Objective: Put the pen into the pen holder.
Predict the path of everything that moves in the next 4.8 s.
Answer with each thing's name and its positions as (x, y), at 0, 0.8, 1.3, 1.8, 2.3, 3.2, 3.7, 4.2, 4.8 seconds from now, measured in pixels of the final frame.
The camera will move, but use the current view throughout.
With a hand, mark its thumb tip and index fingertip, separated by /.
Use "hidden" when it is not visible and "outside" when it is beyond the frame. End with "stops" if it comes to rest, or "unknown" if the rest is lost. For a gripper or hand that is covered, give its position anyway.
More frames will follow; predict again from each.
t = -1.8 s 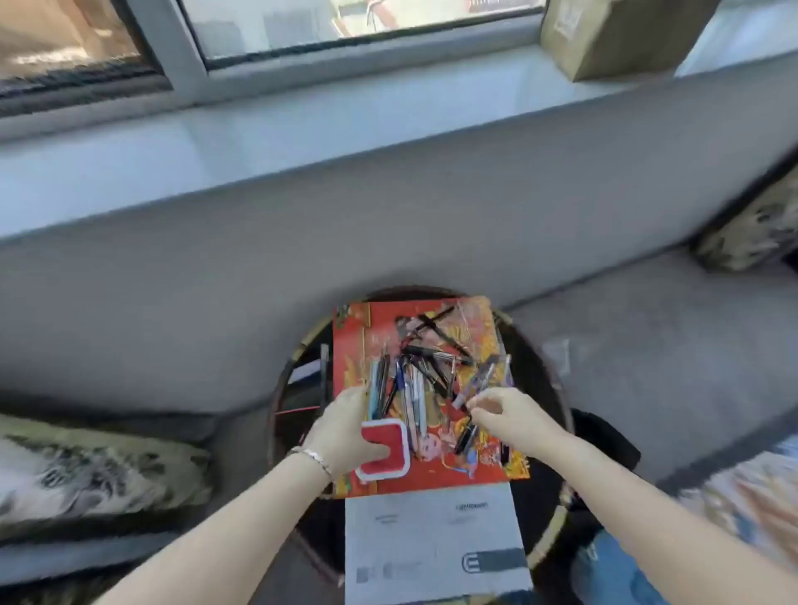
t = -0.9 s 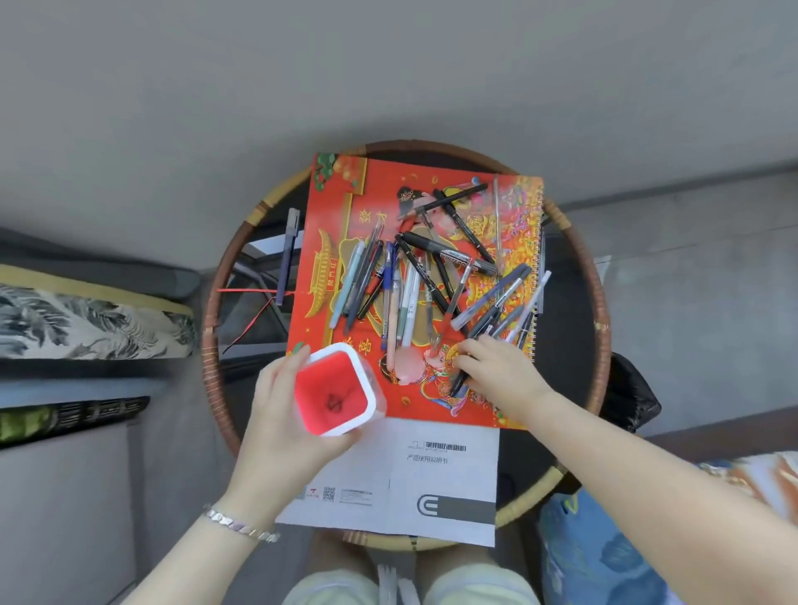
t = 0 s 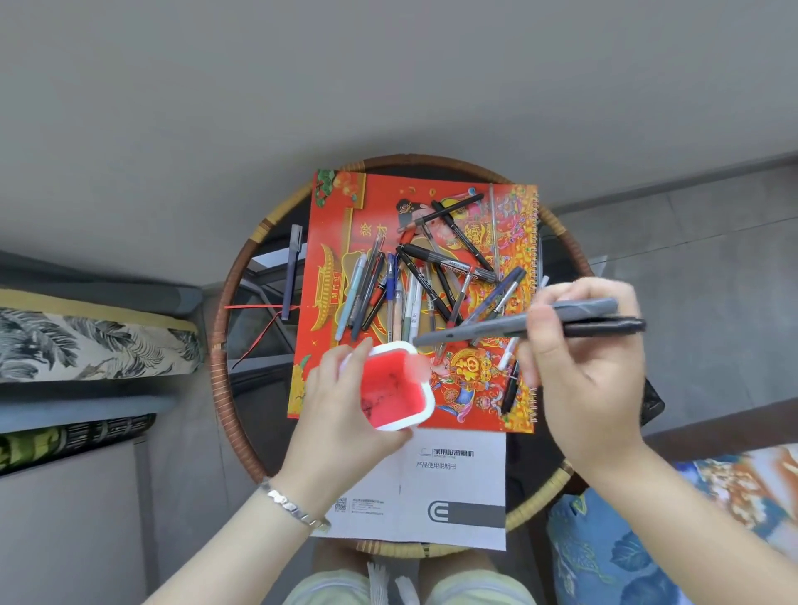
red pen holder with white rim: (394, 387) (443, 370) (408, 360) (401, 381) (387, 384) (380, 367) (403, 350) (378, 352) (410, 363)
gray and black pair of pens: (549, 324) (475, 377) (399, 342) (393, 362) (381, 361) (371, 350) (394, 333) (365, 338) (400, 338)
white pen: (520, 331) (520, 331) (520, 331) (522, 325) (497, 318) (376, 348) (389, 306) (385, 323) (437, 338)
black capped pen: (511, 388) (511, 388) (511, 388) (510, 376) (509, 358) (401, 375) (432, 362) (399, 359) (434, 356)
blue and clear pair of pens: (496, 297) (496, 297) (496, 297) (496, 297) (496, 297) (496, 297) (496, 297) (499, 292) (457, 372)
left hand: (416, 427)/(375, 330) (465, 409)/(432, 318) (443, 395)/(405, 322) (434, 419)/(397, 341) (416, 424)/(385, 347) (418, 403)/(374, 326) (443, 387)/(400, 309) (414, 386)/(375, 313) (437, 401)/(400, 316)
right hand: (524, 302)/(559, 306) (455, 354)/(467, 369) (508, 332)/(535, 337) (502, 358)/(513, 359) (506, 354)/(504, 377) (480, 367)/(454, 359) (453, 311)/(441, 292) (477, 313)/(495, 315) (481, 361)/(479, 387)

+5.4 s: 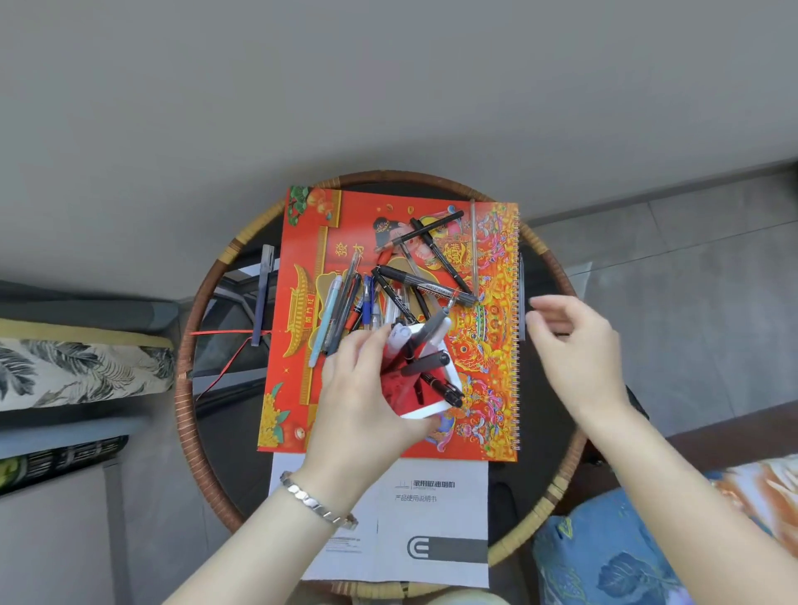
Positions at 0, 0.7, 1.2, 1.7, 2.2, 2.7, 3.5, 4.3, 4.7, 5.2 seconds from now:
red pen holder with white rim: (418, 374) (403, 372) (391, 379) (403, 368) (403, 330) (419, 377) (412, 384) (456, 360) (442, 369) (397, 375)
black capped pen: (443, 390) (426, 383) (420, 397) (424, 404) (419, 365) hidden hidden hidden hidden hidden
blue and clear pair of pens: (421, 353) (404, 351) hidden hidden hidden hidden hidden hidden hidden hidden
translucent pen: (521, 299) (499, 286) (388, 358) hidden hidden hidden hidden hidden hidden hidden
navy pen with gray cap: (262, 294) (262, 294) (262, 294) (262, 294) (272, 267) (316, 304) (365, 366) hidden hidden hidden
light blue pen: (324, 321) (324, 321) (324, 321) (324, 321) (324, 321) (322, 299) (357, 362) hidden hidden hidden
bunch of gray pens: (343, 309) (343, 309) (343, 309) (343, 309) (343, 309) (343, 309) (343, 309) (348, 298) (324, 302) (273, 313)
left hand: (446, 419)/(404, 331) (439, 406)/(392, 333) (428, 425)/(384, 330) (361, 361)/(339, 287) (264, 290)/(261, 281) (326, 317)/(317, 320) (376, 369)/(344, 305) (353, 322)/(338, 310) (331, 326)/(327, 330) (316, 322)/(298, 311)
right hand: (526, 311)/(521, 300) (523, 305)/(514, 288) (396, 410)/(401, 329) (405, 425)/(407, 334) (394, 381)/(411, 298) (414, 426)/(428, 343) (400, 439)/(420, 352) (432, 413)/(463, 336) (425, 422)/(455, 355) (387, 425)/(419, 337)

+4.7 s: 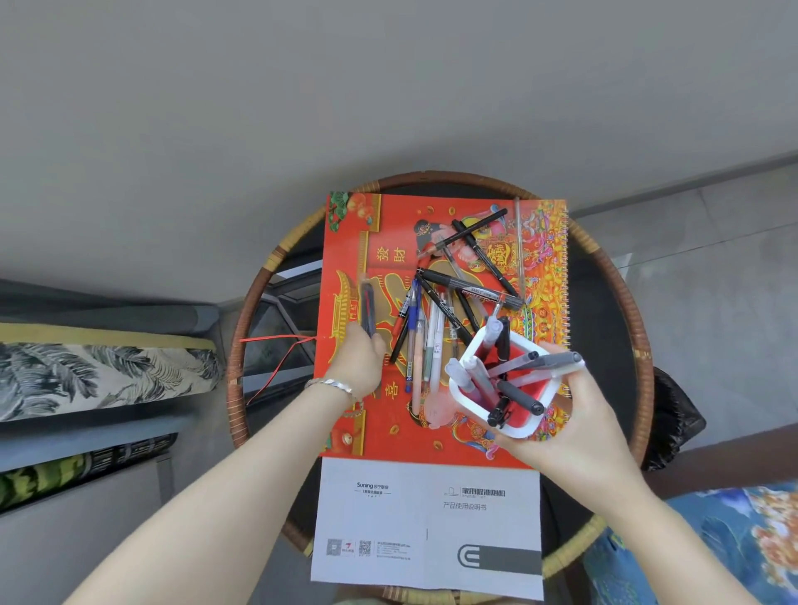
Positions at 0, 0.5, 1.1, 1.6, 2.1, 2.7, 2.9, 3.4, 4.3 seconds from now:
red pen holder with white rim: (501, 380) (454, 387) (466, 394) (473, 390) (493, 378) (503, 370) (522, 362) (515, 376) (461, 408)
bunch of gray pens: (368, 308) (336, 330) (391, 366) (384, 383) (459, 407) hidden hidden hidden hidden
red and blue pair of pens: (409, 309) (409, 309) (409, 309) (409, 309) (409, 309) (410, 305) (411, 304) (371, 309) (381, 403)
left hand: (376, 333)/(372, 336) (380, 338)/(363, 329) (444, 378)/(432, 366) (404, 351)/(312, 277) (484, 453)/(488, 358) (434, 319)/(433, 282) (417, 314)/(387, 298) (385, 314)/(382, 311) (431, 376)/(403, 326)
right hand: (483, 435)/(516, 367) (445, 438)/(477, 348) (438, 444)/(475, 358) (454, 442)/(493, 356) (459, 438)/(492, 351) (472, 418)/(519, 340) (493, 412)/(540, 337) (487, 428)/(534, 351) (443, 460)/(469, 373)

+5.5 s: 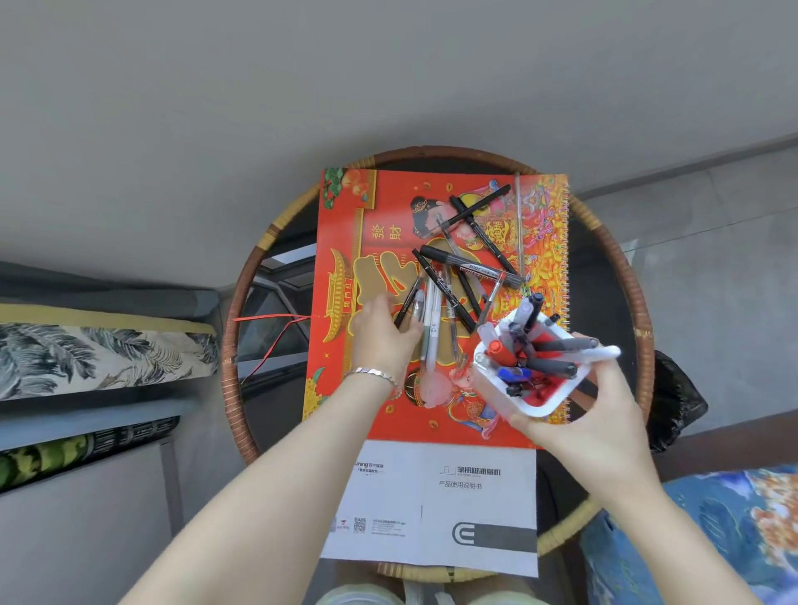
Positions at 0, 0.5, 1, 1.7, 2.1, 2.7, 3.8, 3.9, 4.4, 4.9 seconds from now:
red pen holder with white rim: (530, 368) (518, 362) (466, 378) (462, 391) (480, 387) (537, 359) (451, 386) (455, 388) (463, 395) (465, 387)
red and blue pair of pens: (507, 363) (498, 359) (437, 381) (453, 416) (470, 411) (542, 375) (448, 410) (448, 412) (463, 419) (467, 418)
peach and black pair of pens: (409, 307) (360, 306) (330, 326) (432, 388) hidden hidden hidden hidden hidden hidden
pair of white pens: (431, 321) (431, 321) (431, 321) (431, 321) (431, 321) (430, 305) (322, 326) (343, 339) (376, 382) (381, 378)
left hand: (420, 316)/(397, 293) (380, 318)/(376, 319) (355, 324)/(343, 304) (402, 368)/(410, 323) (446, 379)/(460, 338) (437, 329)/(418, 326) (356, 328)/(359, 292) (377, 342)/(379, 316) (406, 383)/(360, 305) (434, 392)/(463, 366)
right hand: (491, 413)/(539, 352) (488, 409)/(530, 348) (444, 431)/(476, 367) (436, 452)/(467, 370) (453, 442)/(486, 356) (516, 413)/(556, 334) (440, 441)/(465, 367) (431, 441)/(463, 364) (441, 445)/(478, 375) (434, 446)/(470, 357)

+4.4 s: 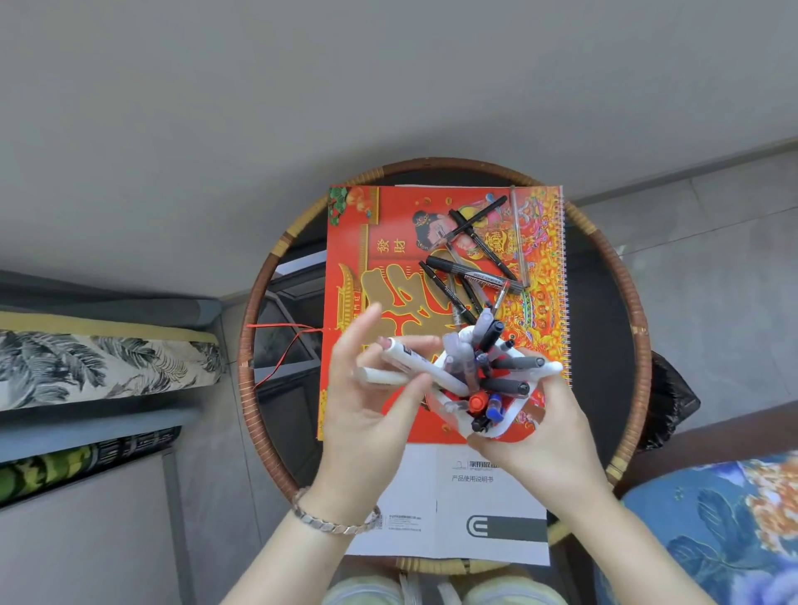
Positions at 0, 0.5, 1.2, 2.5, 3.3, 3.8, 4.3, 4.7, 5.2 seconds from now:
red pen holder with white rim: (480, 387) (482, 379) (430, 354) (372, 357) (368, 361) (399, 370) (423, 383) (430, 376) (410, 372)
red and blue pair of pens: (485, 405) (488, 406) (452, 371) (396, 356) (393, 357) (432, 367) (454, 378) (459, 361) (438, 351)
pair of white pens: (411, 369) (411, 368) (411, 367) (358, 372) (357, 373) (387, 381) (415, 395) (420, 388) (402, 379)
black pen with printed barrel: (445, 289) (445, 289) (445, 289) (485, 316) (473, 337) (529, 331) (508, 356) (487, 368) hidden
clear red pen: (499, 299) (499, 299) (499, 299) (513, 356) (498, 350) (539, 345) (546, 363) (558, 417) (545, 380)
left hand: (434, 373)/(395, 300) (462, 379)/(486, 355) (439, 392)/(432, 294) (410, 389)/(355, 306) (409, 389)/(348, 306) (448, 404)/(398, 310) (464, 420)/(430, 330) (477, 407)/(433, 321) (451, 399)/(405, 320)
right hand: (462, 434)/(494, 368) (455, 435)/(486, 351) (446, 408)/(441, 328) (492, 339)/(478, 332) (480, 358)/(486, 364) (476, 349)/(467, 350) (499, 357)/(490, 347) (509, 362)/(493, 336) (533, 362)/(515, 345)

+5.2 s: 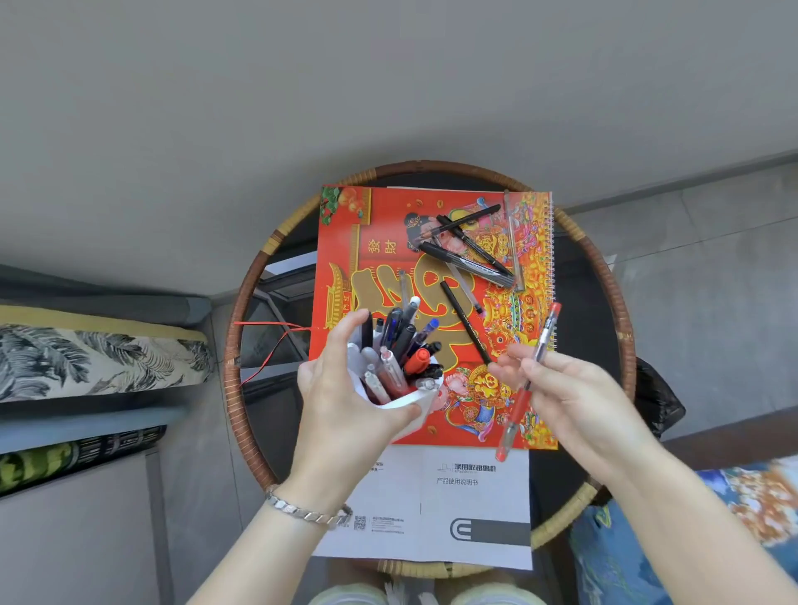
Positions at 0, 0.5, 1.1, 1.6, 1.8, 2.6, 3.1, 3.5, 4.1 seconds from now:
red pen holder with white rim: (393, 371) (393, 377) (408, 368) (359, 336) (353, 341) (397, 375) (433, 386) (443, 397) (413, 391)
red and blue pair of pens: (421, 349) (420, 359) (401, 330) (384, 306) (377, 312) (424, 342) (466, 357) (474, 366) (442, 358)
pair of white pens: (384, 377) (383, 386) (406, 380) (357, 341) (351, 347) (395, 378) (435, 389) (441, 399) hidden
clear red pen: (529, 382) (507, 398) (441, 360) (392, 331) (384, 337) hidden hidden hidden (455, 397)
slim black pen: (465, 322) (465, 322) (465, 322) (453, 300) (460, 307) (483, 381) (534, 381) (571, 387) (546, 401)
clear pen: (465, 288) (465, 288) (465, 288) (465, 288) (438, 287) (527, 349) hidden hidden (459, 450)
left hand: (434, 398)/(389, 317) (441, 408)/(384, 319) (459, 403)/(418, 313) (403, 361)/(361, 293) (399, 366)/(352, 297) (440, 407)/(398, 315) (474, 419)/(437, 326) (495, 432)/(444, 335) (463, 423)/(407, 333)
right hand: (517, 364)/(500, 346) (512, 409)/(507, 396) (427, 397)/(418, 344) (452, 311)/(466, 292) (464, 331)/(468, 312) (438, 373)/(424, 383) (461, 382)/(465, 367) (496, 362)/(497, 344) (535, 363)/(513, 354)

